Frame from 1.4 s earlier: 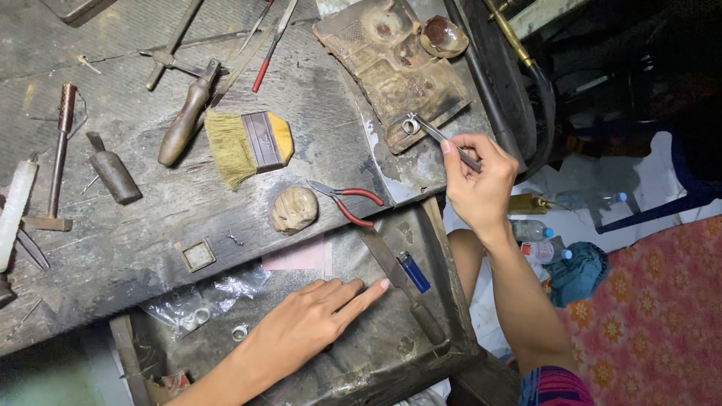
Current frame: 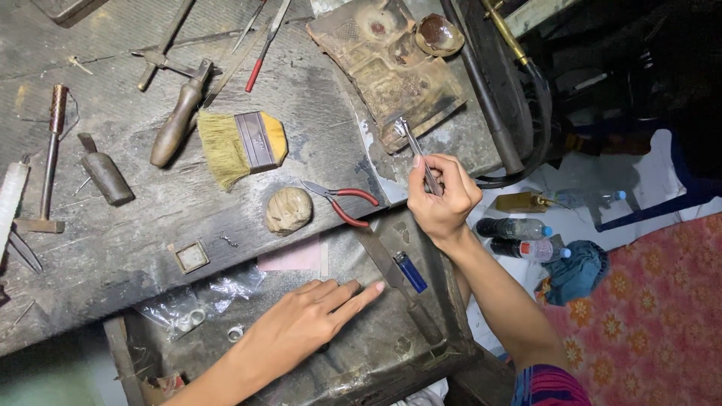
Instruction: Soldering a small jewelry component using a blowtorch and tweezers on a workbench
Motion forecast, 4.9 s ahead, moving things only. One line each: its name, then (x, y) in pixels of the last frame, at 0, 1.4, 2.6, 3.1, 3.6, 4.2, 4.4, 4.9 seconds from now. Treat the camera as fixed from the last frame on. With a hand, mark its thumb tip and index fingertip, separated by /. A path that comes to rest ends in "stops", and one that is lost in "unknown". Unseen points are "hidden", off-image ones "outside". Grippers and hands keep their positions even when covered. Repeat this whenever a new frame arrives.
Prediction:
metal tweezers: (419, 156) (367, 153) stops
small metal scissors: hidden (299, 347) (299, 347) (292, 334) (313, 332) (308, 257) (296, 262) (298, 265)
left hand: (332, 308)/(378, 283) (218, 303)/(214, 290) (202, 312)/(203, 309) (233, 300)/(236, 291) (275, 269)/(283, 261) (264, 256)/(262, 243) (267, 256)/(262, 240) (269, 256)/(254, 240)
right hand: (421, 158)/(426, 164) (333, 240)/(329, 234) (341, 210)/(333, 205) (330, 328)/(315, 321) (337, 338)/(323, 328) (295, 293)/(311, 252) (286, 288)/(307, 259) (295, 280)/(321, 267)

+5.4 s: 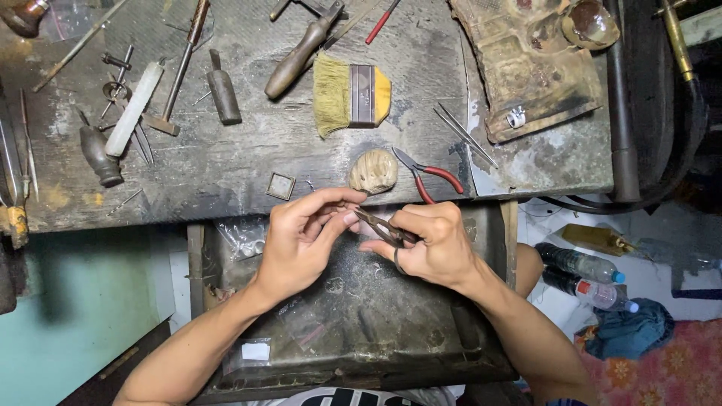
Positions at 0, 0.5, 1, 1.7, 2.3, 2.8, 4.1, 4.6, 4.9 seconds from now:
small metal scissors: (384, 229) (382, 229) (346, 217) (337, 220) (338, 222) (342, 226) (354, 213) (341, 224) (341, 225)
left hand: (355, 212)/(362, 195) (351, 208)/(367, 209) (314, 198)/(328, 193) (300, 204)/(301, 164) (307, 206)/(306, 169) (308, 205)/(323, 204) (289, 196)/(294, 166) (312, 206)/(315, 191) (313, 208)/(308, 192)
right hand: (364, 242)/(396, 243) (366, 242)/(398, 246) (338, 231)/(368, 235) (325, 239)/(356, 235) (327, 237)/(356, 240) (330, 241)/(360, 242) (344, 235)/(373, 237) (318, 242)/(351, 239) (320, 239)/(352, 241)

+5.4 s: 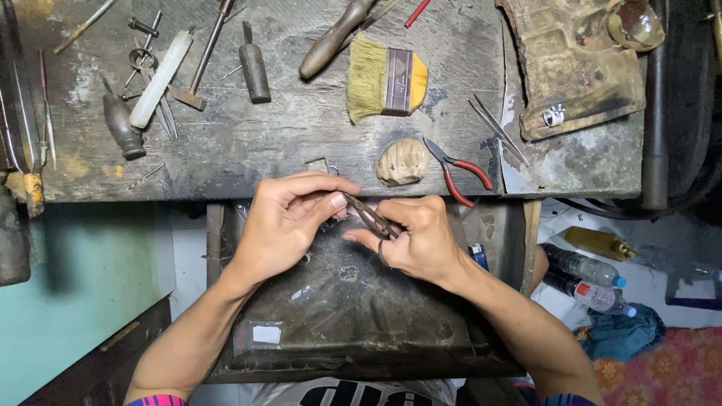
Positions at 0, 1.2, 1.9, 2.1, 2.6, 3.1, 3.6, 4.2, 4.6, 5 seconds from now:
metal tweezers: (499, 130) hidden (489, 136) (486, 138) (398, 212) (380, 190) (379, 188) (378, 186) (377, 186) (351, 194)
small metal scissors: (371, 218) (384, 264) (387, 274) stops
left hand: (344, 198)/(357, 187) (282, 146)/(283, 124) (387, 306)/(400, 299) (373, 278)/(416, 266) (397, 275)/(397, 259) (388, 264)/(380, 256) (384, 260)/(375, 254) (382, 257)/(376, 254) (381, 257)/(376, 254) (364, 254)/(368, 260)
right hand: (349, 235)/(385, 238) (397, 285)/(396, 269) (493, 148)/(507, 151) (498, 145)/(503, 153) (408, 223)/(404, 210) (390, 199)/(391, 194) (389, 197)/(389, 192) (388, 194)/(388, 189) (386, 193)/(387, 190) (359, 197)/(360, 195)

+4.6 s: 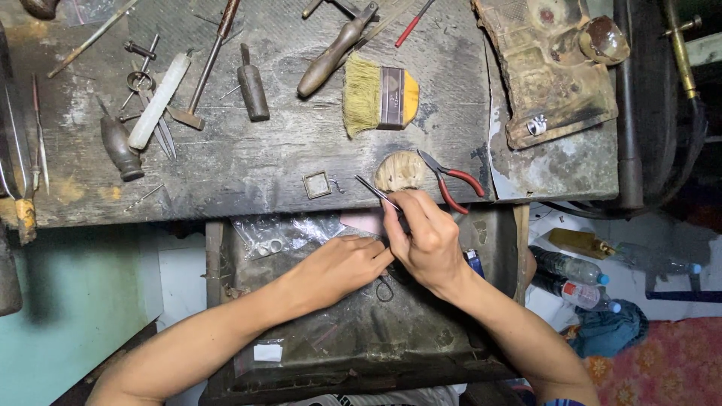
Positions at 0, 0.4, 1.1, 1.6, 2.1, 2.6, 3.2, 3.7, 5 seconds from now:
metal tweezers: (381, 196) (360, 205) (344, 196) (370, 220) (575, 193) (568, 168) stops
left hand: (383, 266)/(378, 263) (365, 263)/(369, 270) (365, 265)/(371, 276) (373, 264)/(375, 274) (388, 255)/(406, 213) (388, 247)/(406, 210) stops
right hand: (388, 203)/(388, 199) (363, 208)/(364, 206) (343, 199)/(343, 198) (362, 218)/(360, 216) (578, 185)/(581, 192) (578, 160)/(580, 165) stops

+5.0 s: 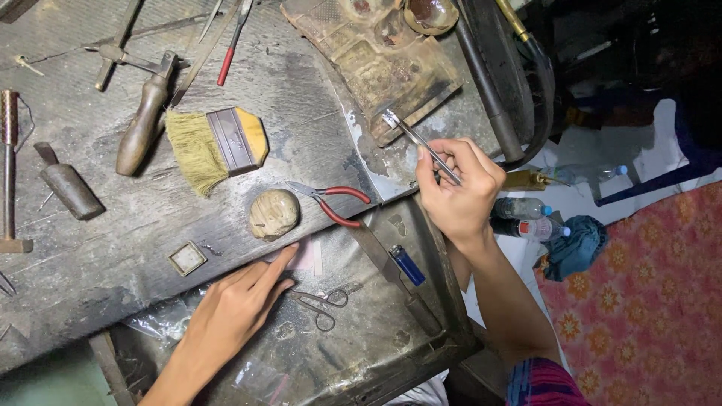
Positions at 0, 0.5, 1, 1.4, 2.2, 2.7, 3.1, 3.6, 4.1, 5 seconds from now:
metal tweezers: (429, 151) (430, 149) (430, 148) (378, 181) (276, 148) stops
brass blowtorch: (512, 19) (512, 19) (512, 19) (512, 19) (498, 5) (581, 97) (610, 211) (562, 180) (533, 166) (493, 223)
blue lighter: (407, 265) (407, 265) (407, 265) (407, 265) (407, 265) (407, 265) (407, 265) hidden hidden (483, 150)
left hand: (290, 287)/(292, 246) (290, 287)/(292, 246) (290, 287)/(292, 246) (290, 287)/(293, 246) (308, 313)/(320, 276) (478, 340)/(495, 293) (558, 284)/(567, 236) (532, 250)/(518, 207) (510, 257)/(522, 228) (492, 288)/(497, 277)
right hand: (425, 145)/(432, 150) (425, 143)/(433, 147) (426, 141)/(433, 148) (378, 182)/(382, 174) (492, 28)/(522, 36) (571, 132)/(579, 153) (573, 297)/(578, 301) (402, 250)/(402, 253) (447, 333)/(443, 327) (470, 145)/(476, 126)

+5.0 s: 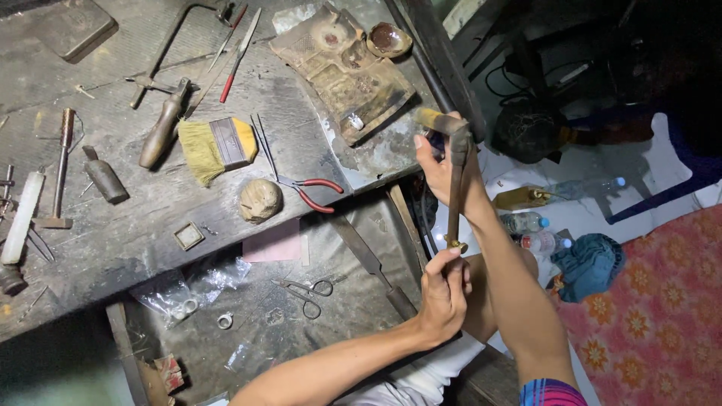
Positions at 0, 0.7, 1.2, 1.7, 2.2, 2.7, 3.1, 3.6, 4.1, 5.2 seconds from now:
brass blowtorch: (455, 209) (445, 208) (449, 211) (418, 203) (418, 201) (419, 195) (436, 187) (445, 175) stops
blue lighter: (435, 143) (414, 153) (419, 150) (408, 220) (396, 233) (376, 225) stops
left hand: (458, 267)/(457, 253) (453, 269)/(450, 255) (456, 273)/(453, 255) (442, 264)/(436, 247) (440, 261)/(431, 244) (440, 262)/(420, 233) (418, 296)/(424, 253) (303, 279)/(350, 256) (294, 279)/(329, 262) (281, 277)/(322, 264)
right hand: (421, 138)/(426, 123) (401, 155)/(408, 134) (405, 154)/(411, 125) (393, 234)/(400, 215) (392, 240)/(389, 223) (428, 244)/(426, 237) (449, 228)/(455, 207) (473, 212)/(477, 204) stops

